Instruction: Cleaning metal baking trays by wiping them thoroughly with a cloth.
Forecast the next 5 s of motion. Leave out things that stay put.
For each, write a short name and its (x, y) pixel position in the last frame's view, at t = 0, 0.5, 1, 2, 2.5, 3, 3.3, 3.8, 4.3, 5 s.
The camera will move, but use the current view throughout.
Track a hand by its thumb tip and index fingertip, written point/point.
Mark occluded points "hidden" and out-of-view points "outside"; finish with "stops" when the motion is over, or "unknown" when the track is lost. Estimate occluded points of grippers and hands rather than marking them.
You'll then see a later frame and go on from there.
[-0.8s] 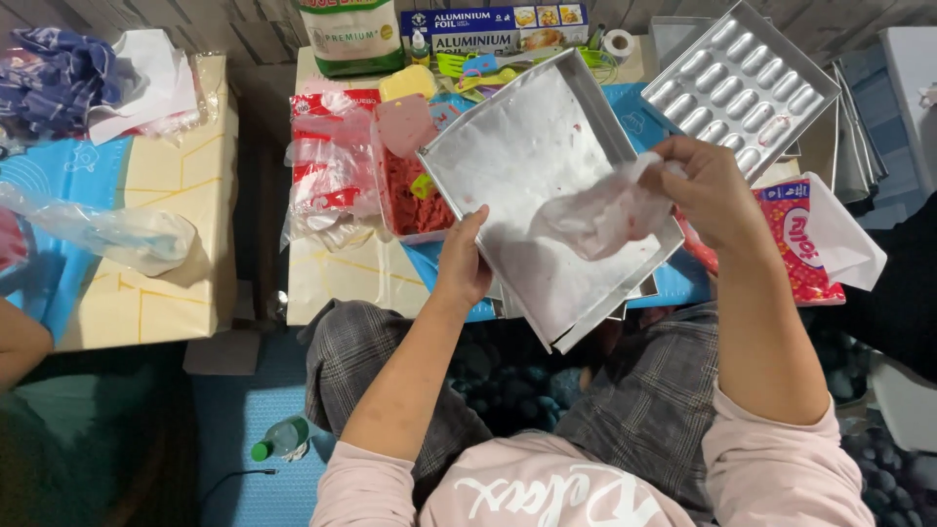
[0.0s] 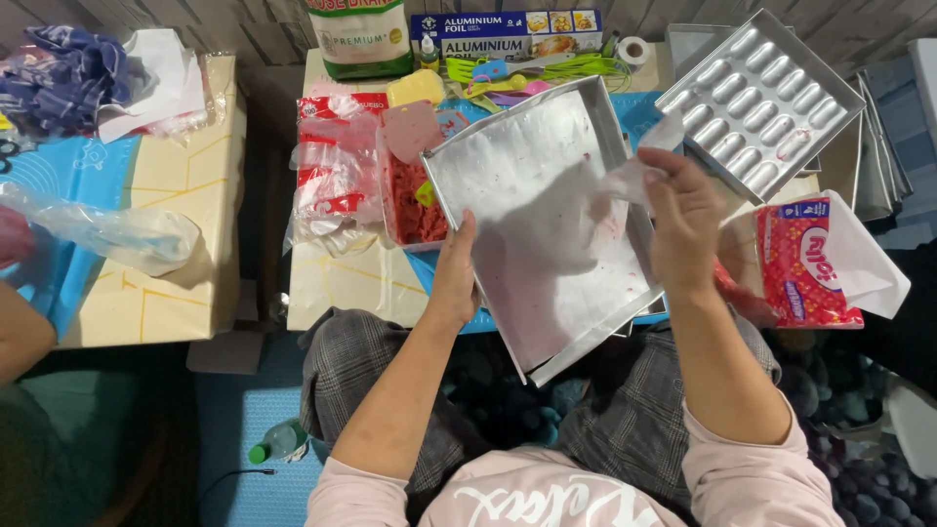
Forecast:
square metal baking tray: (545, 227) (540, 244) (573, 248) (557, 255) (529, 231) (579, 222) (580, 221) (588, 230) (591, 228) (573, 204)
white wiping cloth: (630, 179) (620, 150) (534, 198) (622, 142) (622, 168) (582, 157) (536, 213) (559, 187) (548, 187) (619, 156)
left hand: (467, 214)/(478, 205) (459, 217)/(493, 218) (486, 215)/(511, 221) (483, 201)/(475, 167) (473, 194)/(472, 192) (485, 212)/(498, 181) (467, 209)/(470, 176) (488, 214)/(494, 185) (487, 219)/(483, 183) (469, 224)/(464, 185)
right hand: (654, 179)/(649, 155) (581, 175)/(600, 135) (508, 236)/(504, 226) (627, 170)/(613, 142) (633, 170)/(628, 163) (540, 197)/(555, 160) (503, 256)/(491, 236) (521, 220)/(516, 187) (510, 225)/(508, 189) (579, 165)/(592, 180)

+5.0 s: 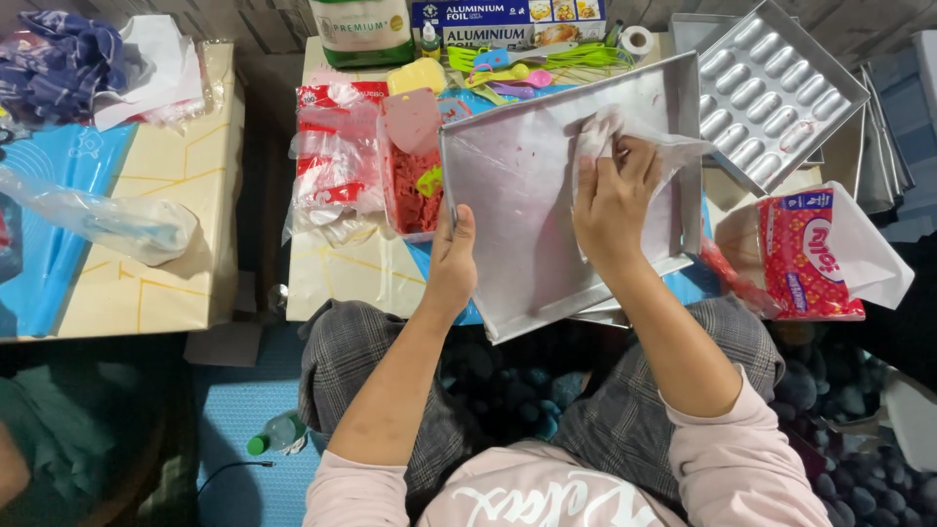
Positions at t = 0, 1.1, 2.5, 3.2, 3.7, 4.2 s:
square metal baking tray: (574, 198) (588, 209) (563, 280) (560, 275) (551, 262) (541, 251)
white wiping cloth: (622, 149) (571, 163) (584, 179) (546, 190) (592, 191) (507, 283)
left hand: (468, 217)/(464, 177) (476, 215)/(473, 172) (492, 248)/(504, 209) (500, 246)/(502, 210) (474, 230)/(477, 199) (458, 218)/(460, 190)
right hand: (580, 158)/(594, 174) (543, 191)/(556, 189) (589, 171)/(595, 187) (552, 176)/(546, 182) (611, 169)/(609, 165) (512, 278)/(519, 285)

